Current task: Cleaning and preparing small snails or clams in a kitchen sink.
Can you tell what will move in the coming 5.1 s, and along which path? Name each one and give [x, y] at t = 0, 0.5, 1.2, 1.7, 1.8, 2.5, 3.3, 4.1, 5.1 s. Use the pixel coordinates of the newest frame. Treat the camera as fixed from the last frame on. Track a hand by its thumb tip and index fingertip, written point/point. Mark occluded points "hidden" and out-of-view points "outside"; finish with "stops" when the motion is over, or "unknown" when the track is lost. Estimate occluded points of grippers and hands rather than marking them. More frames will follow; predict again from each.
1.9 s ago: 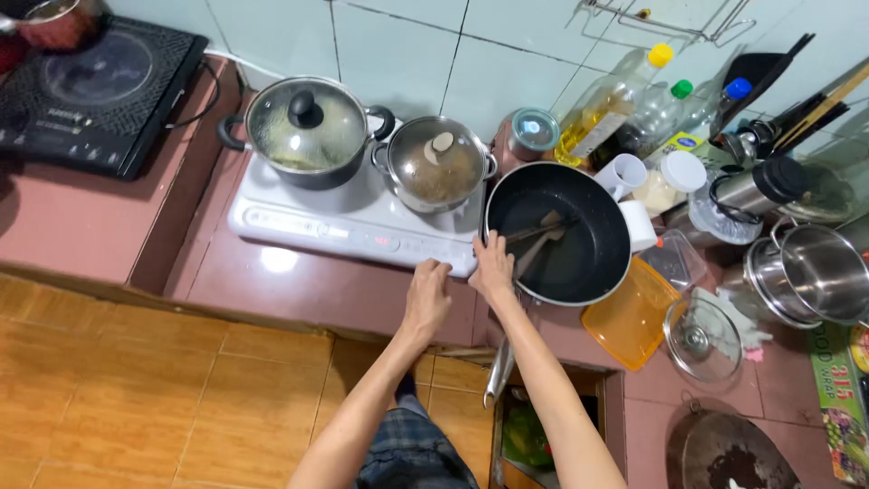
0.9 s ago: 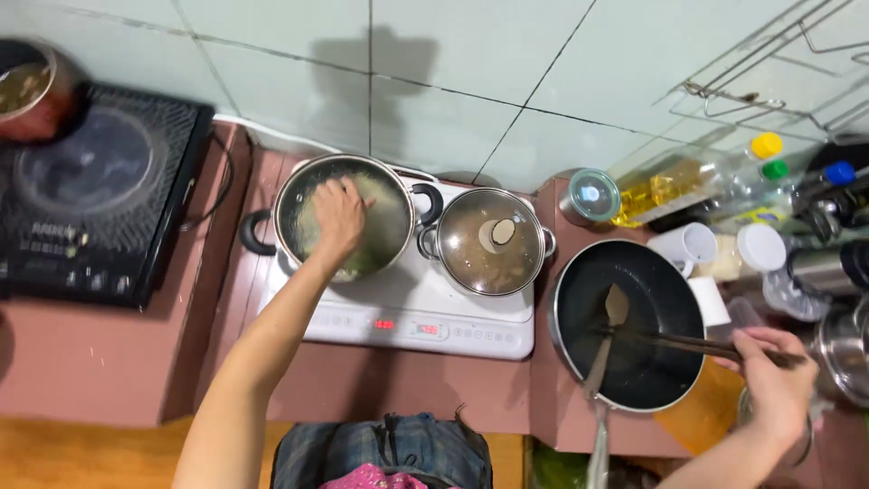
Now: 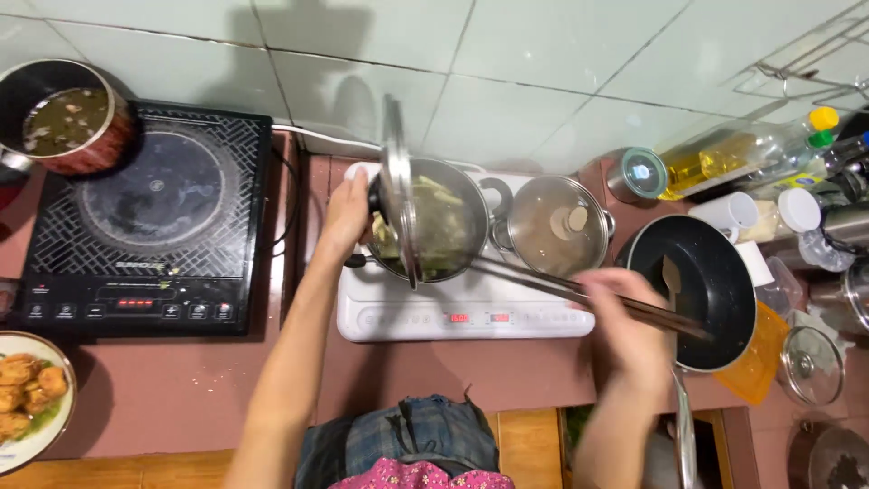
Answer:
glass lid with black knob: [398, 190] [296, 225] [290, 249] [281, 257] [280, 255] [292, 254] [290, 259] [301, 255] [413, 217]
long dark wooden chopsticks: [584, 295] [421, 271] [520, 234] [529, 201] [521, 205] [461, 261] [479, 242] [502, 237] [613, 320]
left hand: [366, 170]/[366, 191] [262, 227]/[287, 215] [259, 248]/[290, 235] [260, 252]/[289, 243] [260, 253]/[291, 245] [278, 243]/[302, 244] [281, 257]/[299, 251] [280, 247]/[312, 248] [444, 199]/[422, 191]
right hand: [590, 286]/[588, 278] [412, 279]/[408, 260] [529, 226]/[521, 226] [539, 183]/[535, 190] [522, 194]/[515, 195] [454, 249]/[451, 253] [487, 234]/[484, 235] [503, 221]/[499, 222] [661, 347]/[651, 346]

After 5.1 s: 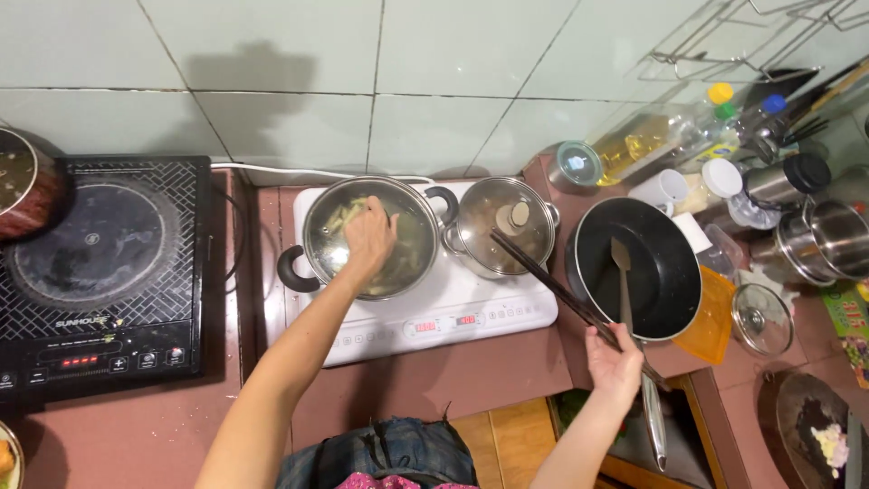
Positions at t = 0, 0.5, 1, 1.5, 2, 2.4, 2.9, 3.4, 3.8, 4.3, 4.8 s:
glass lid with black knob: [369, 236] [364, 232] [363, 206] stops
long dark wooden chopsticks: [577, 307] [647, 269] hidden hidden hidden hidden hidden hidden hidden hidden hidden
left hand: [397, 215]/[374, 210] [405, 214]/[378, 201] [348, 299]/[340, 286] outside unknown
right hand: [623, 325]/[614, 326] [663, 276]/[663, 275] [554, 253]/[542, 220] outside outside unknown

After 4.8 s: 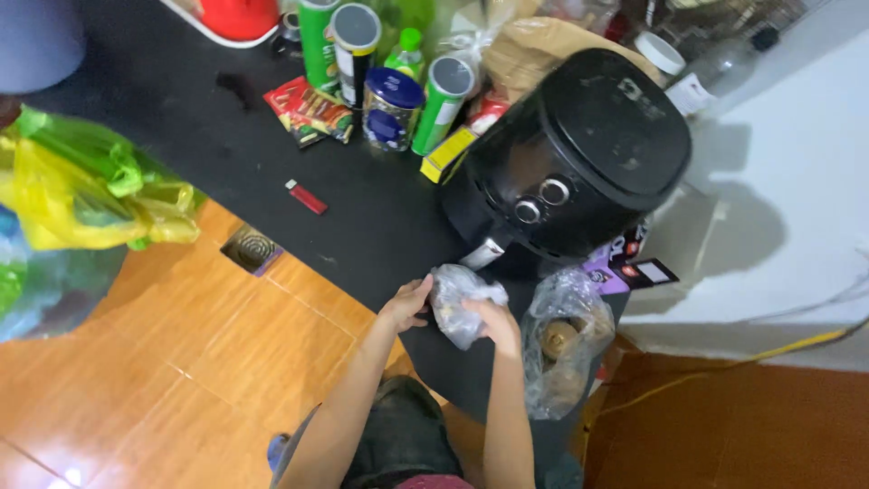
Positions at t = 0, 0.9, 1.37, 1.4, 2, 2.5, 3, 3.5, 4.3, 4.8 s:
small clear plastic bag of shellfish: [463, 303] outside outside outside outside hidden hidden hidden hidden hidden
left hand: [432, 275]/[427, 281] outside outside outside outside unknown
right hand: [466, 301]/[467, 299] outside outside outside outside unknown

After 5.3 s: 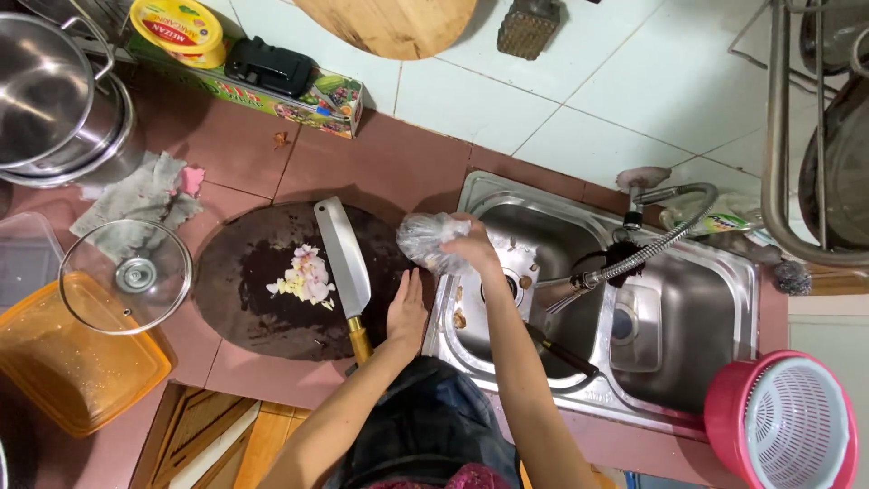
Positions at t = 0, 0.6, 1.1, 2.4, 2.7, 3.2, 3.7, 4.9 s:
small clear plastic bag of shellfish: [430, 240] [436, 264] [448, 267] [465, 258] stops
small knife with dark brown handle: [557, 349] [557, 349] [557, 349] [507, 299] [506, 290] [503, 287] [522, 302] [537, 361]
left hand: [414, 320]/[415, 299] [450, 244]/[452, 244] [455, 273]/[450, 268] [517, 298]/[518, 302] [517, 284]/[517, 288] [509, 282]/[512, 283] [519, 290]/[511, 289] [508, 289]/[502, 293]
right hand: [444, 245]/[452, 218] [460, 253]/[454, 247] [463, 264]/[457, 252] [567, 308]/[560, 298] [615, 208]/[607, 214] [593, 227]/[603, 224] [547, 331]/[545, 330] [561, 375]/[559, 360]

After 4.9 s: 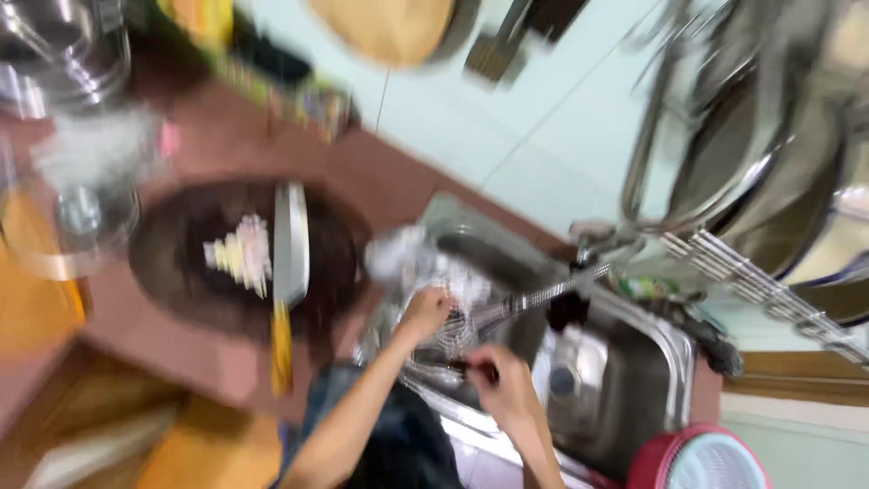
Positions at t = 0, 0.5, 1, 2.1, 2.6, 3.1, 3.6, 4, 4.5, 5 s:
small clear plastic bag of shellfish: [396, 254] [396, 254] [396, 254] [396, 254] [396, 254] [396, 254] [396, 254] [396, 254] [396, 254] [372, 222]
small knife with dark brown handle: [458, 365] hidden outside hidden hidden hidden hidden hidden hidden hidden
pink plastic basin: [693, 462] hidden hidden outside [558, 463] [470, 440] [464, 385] [450, 326] stops
light blue plastic colander: [714, 466] hidden hidden outside [570, 451] [524, 416] [682, 422] outside [706, 481] [706, 481]

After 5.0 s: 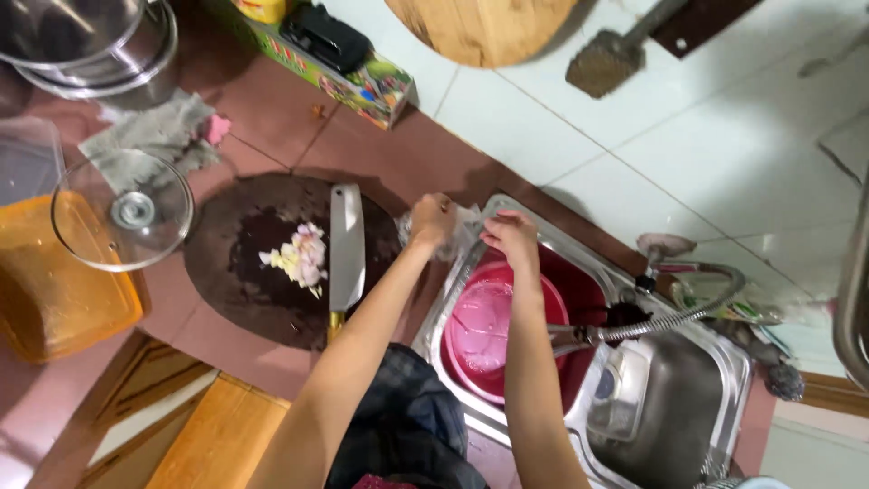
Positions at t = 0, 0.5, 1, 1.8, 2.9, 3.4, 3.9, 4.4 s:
small clear plastic bag of shellfish: [445, 231] [434, 231] [432, 222] [421, 217] [446, 243] [445, 243] [455, 249] [450, 241]
left hand: [453, 206]/[452, 202] [447, 223]/[451, 213] [458, 216]/[451, 215] [447, 214]/[444, 204] [463, 238]/[455, 228] [456, 246]/[457, 228] [473, 241]/[458, 233] [464, 246]/[455, 215]
right hand: [486, 222]/[492, 212] [464, 215]/[458, 204] [539, 384]/[542, 374] [557, 366]/[571, 376] [465, 251]/[455, 225] [466, 237]/[459, 226] [461, 247]/[465, 226] [464, 244]/[479, 212]

